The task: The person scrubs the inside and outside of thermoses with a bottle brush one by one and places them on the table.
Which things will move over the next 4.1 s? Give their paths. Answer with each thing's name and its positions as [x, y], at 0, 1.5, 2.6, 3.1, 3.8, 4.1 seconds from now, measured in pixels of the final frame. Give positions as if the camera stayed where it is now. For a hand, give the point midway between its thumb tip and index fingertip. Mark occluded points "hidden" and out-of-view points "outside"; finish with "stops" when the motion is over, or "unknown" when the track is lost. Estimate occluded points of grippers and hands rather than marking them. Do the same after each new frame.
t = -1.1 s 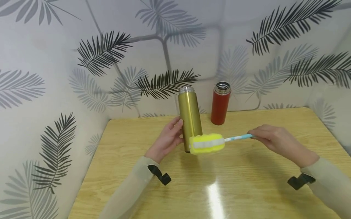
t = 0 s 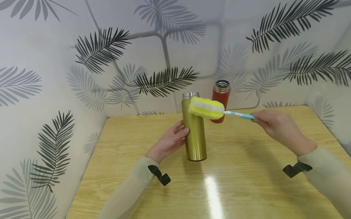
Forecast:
gold thermos: [194, 127] [193, 128] [188, 117] [191, 125] [192, 123] [190, 120]
bottle brush with yellow sponge and blue handle: [233, 113] [233, 115] [229, 137] [231, 124] [233, 119] [233, 127]
left hand: [190, 124] [190, 123] [184, 116] [188, 123] [190, 123] [187, 120]
right hand: [247, 118] [250, 118] [245, 133] [248, 124] [249, 122] [248, 127]

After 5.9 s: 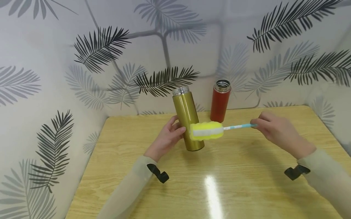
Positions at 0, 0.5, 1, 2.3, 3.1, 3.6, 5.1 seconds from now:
gold thermos: [188, 119] [190, 121] [193, 127] [188, 117] [192, 127] [191, 127] [177, 116]
bottle brush with yellow sponge and blue handle: [231, 128] [232, 129] [234, 115] [231, 138] [234, 121] [234, 116] [220, 138]
left hand: [186, 120] [187, 121] [191, 125] [184, 117] [189, 124] [191, 124] [178, 118]
right hand: [248, 125] [248, 126] [251, 117] [246, 133] [251, 120] [251, 118] [239, 139]

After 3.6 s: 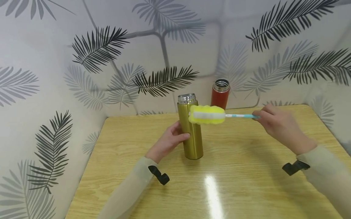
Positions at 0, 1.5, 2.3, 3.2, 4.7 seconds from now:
gold thermos: [190, 127] [176, 116] [167, 115] [177, 116] [147, 117]
bottle brush with yellow sponge and blue handle: [233, 116] [220, 138] [222, 137] [214, 137] [235, 136]
left hand: [190, 124] [177, 118] [170, 116] [178, 116] [151, 117]
right hand: [250, 118] [238, 139] [239, 135] [232, 135] [252, 139]

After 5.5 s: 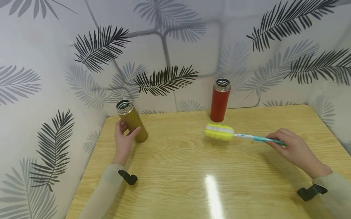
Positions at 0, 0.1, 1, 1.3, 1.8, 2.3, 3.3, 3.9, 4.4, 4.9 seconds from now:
bottle brush with yellow sponge and blue handle: [245, 136] [245, 136] [247, 137] [249, 136] [259, 134] [268, 133] [278, 115] [273, 114] [273, 112] [270, 116]
left hand: [136, 121] [136, 122] [134, 127] [153, 128] [174, 123] [184, 119] [196, 110] [212, 99] [217, 97] [218, 98]
right hand: [261, 140] [261, 140] [262, 141] [263, 140] [274, 138] [285, 142] [290, 123] [287, 118] [280, 120] [276, 117]

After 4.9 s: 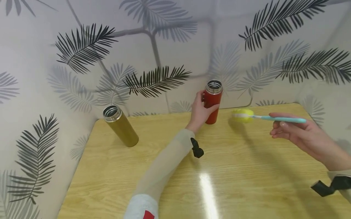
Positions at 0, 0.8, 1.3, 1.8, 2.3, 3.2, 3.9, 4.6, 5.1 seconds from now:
red thermos: [213, 102] [206, 117] [203, 129] [202, 135] [202, 136] [202, 137] [200, 132] [199, 128] [198, 129]
bottle brush with yellow sponge and blue handle: [263, 117] [266, 125] [269, 117] [272, 95] [264, 90] [245, 91] [248, 92] [240, 97] [237, 103]
left hand: [211, 98] [205, 112] [201, 122] [200, 129] [200, 129] [202, 129] [202, 125] stops
right hand: [269, 118] [275, 116] [279, 106] [294, 85] [285, 77] [259, 76] [262, 78] [251, 86] [245, 94]

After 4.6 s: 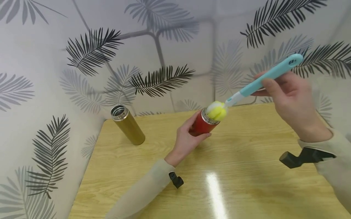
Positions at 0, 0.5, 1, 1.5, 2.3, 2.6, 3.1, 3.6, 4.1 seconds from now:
red thermos: [203, 125] [202, 126] [197, 125] [196, 123] [199, 125] [199, 125] [200, 125] [200, 127] [203, 126]
bottle brush with yellow sponge and blue handle: [242, 93] [239, 99] [236, 102] [234, 101] [232, 103] [230, 103] [227, 107] [222, 112] [212, 121]
left hand: [205, 121] [205, 123] [199, 123] [198, 122] [200, 124] [201, 124] [202, 124] stops
right hand: [253, 82] [247, 90] [261, 79] [259, 85] [254, 86] [254, 86] [251, 89] [243, 96] [226, 107]

